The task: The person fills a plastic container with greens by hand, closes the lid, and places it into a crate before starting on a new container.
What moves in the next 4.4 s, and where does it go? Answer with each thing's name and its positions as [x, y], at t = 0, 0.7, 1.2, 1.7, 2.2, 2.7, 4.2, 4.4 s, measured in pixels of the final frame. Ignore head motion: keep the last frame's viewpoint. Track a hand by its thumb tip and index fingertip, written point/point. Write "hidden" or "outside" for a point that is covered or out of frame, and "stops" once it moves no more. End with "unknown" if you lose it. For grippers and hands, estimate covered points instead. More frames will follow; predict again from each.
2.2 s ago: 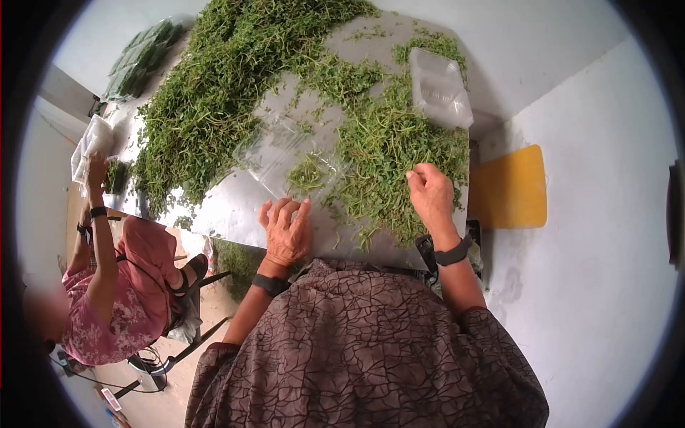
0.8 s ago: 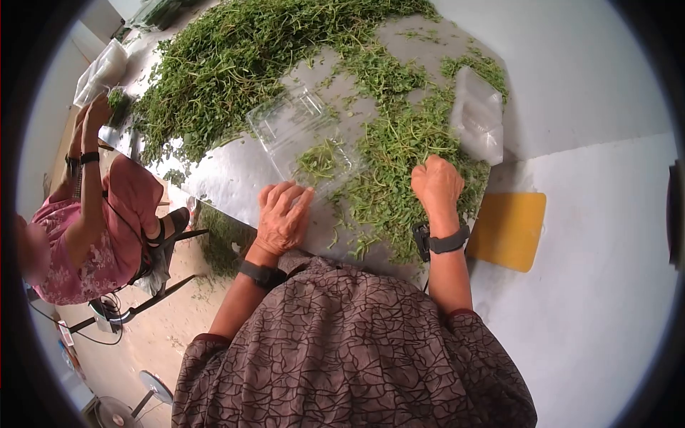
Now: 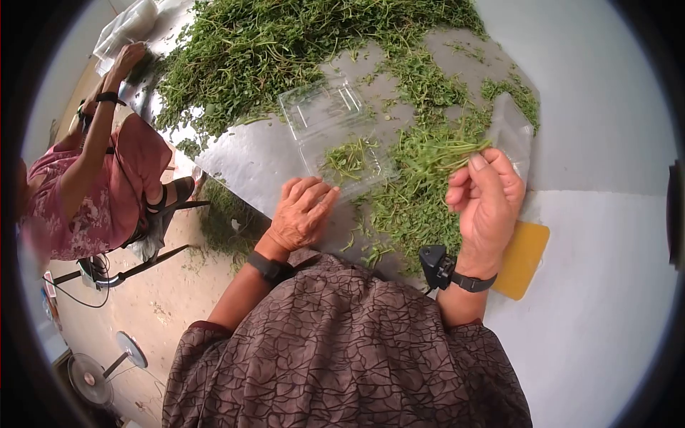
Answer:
clear plastic clamshell container: [336, 137] [336, 137] [318, 152] stops
bunch of green sprigs: [447, 153] [349, 160] hidden hidden hidden hidden hidden hidden
bunch of green sprigs: hidden hidden hidden hidden [452, 160] [431, 157] hidden hidden
left hand: [324, 209]/[337, 189] [329, 216]/[335, 187] [339, 230]/[340, 191] stops
right hand: [478, 156]/[466, 162] [382, 197]/[384, 173] [364, 210]/[360, 197] [394, 193]/[395, 178] [474, 175]/[476, 174] [446, 169]/[455, 158] [384, 206]/[386, 207] [408, 212]/[411, 210]

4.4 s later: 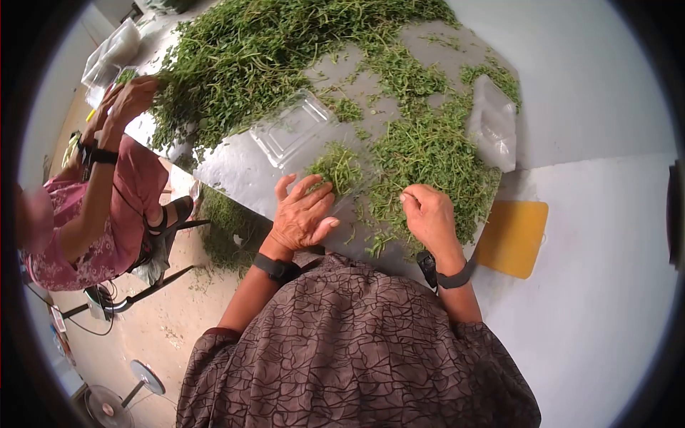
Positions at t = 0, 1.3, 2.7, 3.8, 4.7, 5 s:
left hand: [339, 220]/[331, 196] [332, 218]/[322, 182] [341, 218]/[340, 171] [324, 224]/[316, 199] [304, 205]/[299, 171] [303, 204]/[295, 169]
right hand: [404, 197]/[406, 195] [387, 186]/[382, 178] [392, 233]/[385, 229] [392, 229]/[387, 228] [461, 167]/[471, 153] [483, 166]/[482, 165]

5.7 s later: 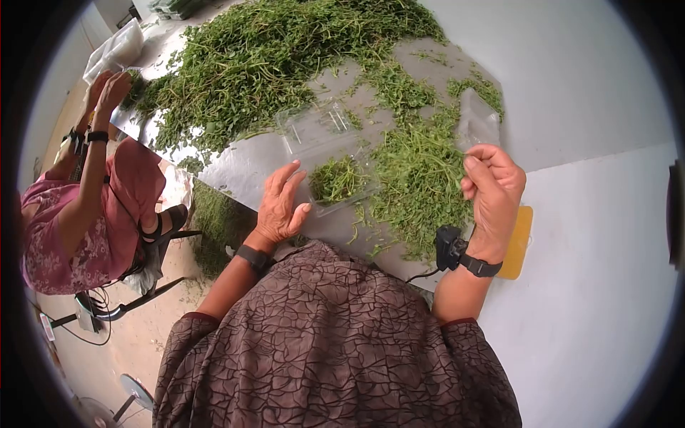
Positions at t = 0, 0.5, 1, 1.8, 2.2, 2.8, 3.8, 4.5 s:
bunch of green sprigs: [433, 153] [352, 178] [341, 181] hidden hidden hidden hidden hidden
bunch of green sprigs: hidden hidden hidden hidden hidden hidden [439, 162] [334, 178]
right hand: [469, 158]/[465, 152] [391, 175]/[390, 169] [364, 214]/[371, 191] [361, 191]/[360, 182] [344, 200]/[355, 202] [362, 183]/[365, 176] [470, 171]/[467, 166] [368, 183]/[364, 173]

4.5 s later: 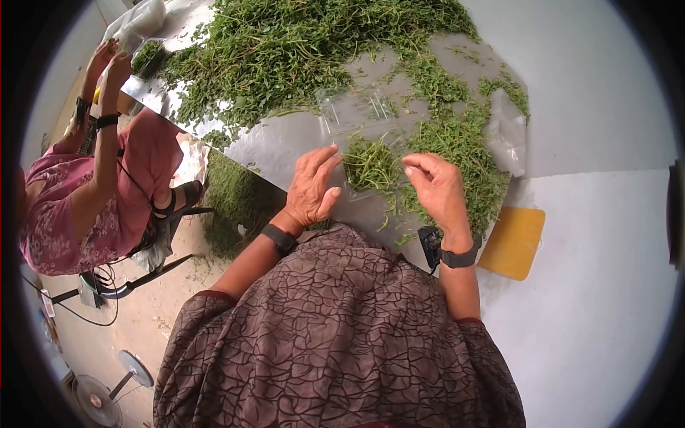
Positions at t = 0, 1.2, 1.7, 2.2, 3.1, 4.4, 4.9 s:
bunch of green sprigs: hidden hidden [465, 155] [479, 164] [372, 165] hidden hidden
right hand: [408, 172]/[405, 162] [373, 182]/[367, 173] [477, 170]/[478, 173] [507, 179]/[505, 173] [400, 179]/[397, 164] [437, 210]/[437, 204] [440, 213]/[438, 207]

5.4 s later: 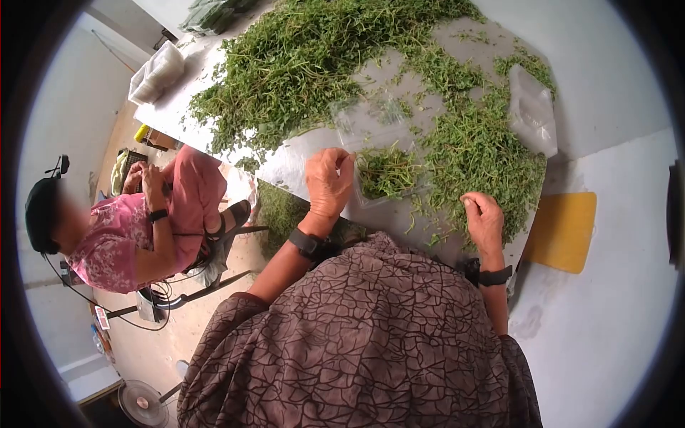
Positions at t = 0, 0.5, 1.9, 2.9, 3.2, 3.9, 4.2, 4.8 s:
bunch of green sprigs: hidden hidden hidden [465, 140] [403, 171] [406, 174] [406, 174] hidden
left hand: [350, 159]/[345, 160] [362, 165]/[360, 159] [330, 171]/[330, 161] stops
right hand: [468, 201]/[466, 196] [468, 200]/[465, 196] [499, 131]/[500, 114] [496, 133]/[491, 124] [435, 162]/[430, 154] [447, 184]/[443, 163] [438, 185]/[432, 163] [421, 184]/[417, 172]

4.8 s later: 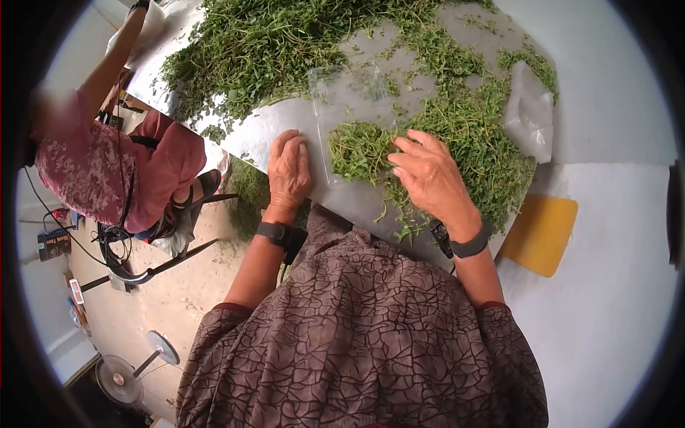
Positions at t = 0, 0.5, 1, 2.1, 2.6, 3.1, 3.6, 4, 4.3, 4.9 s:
left hand: [301, 148]/[304, 140] [345, 192]/[361, 170] [377, 182]/[382, 165] [353, 195]/[368, 168] [368, 198]/[376, 171] [378, 181]/[381, 153] [351, 187]/[363, 157] [351, 186]/[358, 159] [337, 174]/[344, 148] [304, 151]/[309, 136]
right hand: [399, 172]/[396, 158] [407, 203]/[413, 191] [413, 202]/[422, 202] [397, 185]/[398, 165] [384, 185]/[391, 170] [385, 166]/[393, 150] [405, 182]/[404, 163] [385, 182]/[392, 171] [410, 170]/[414, 155] [491, 145]/[496, 143]

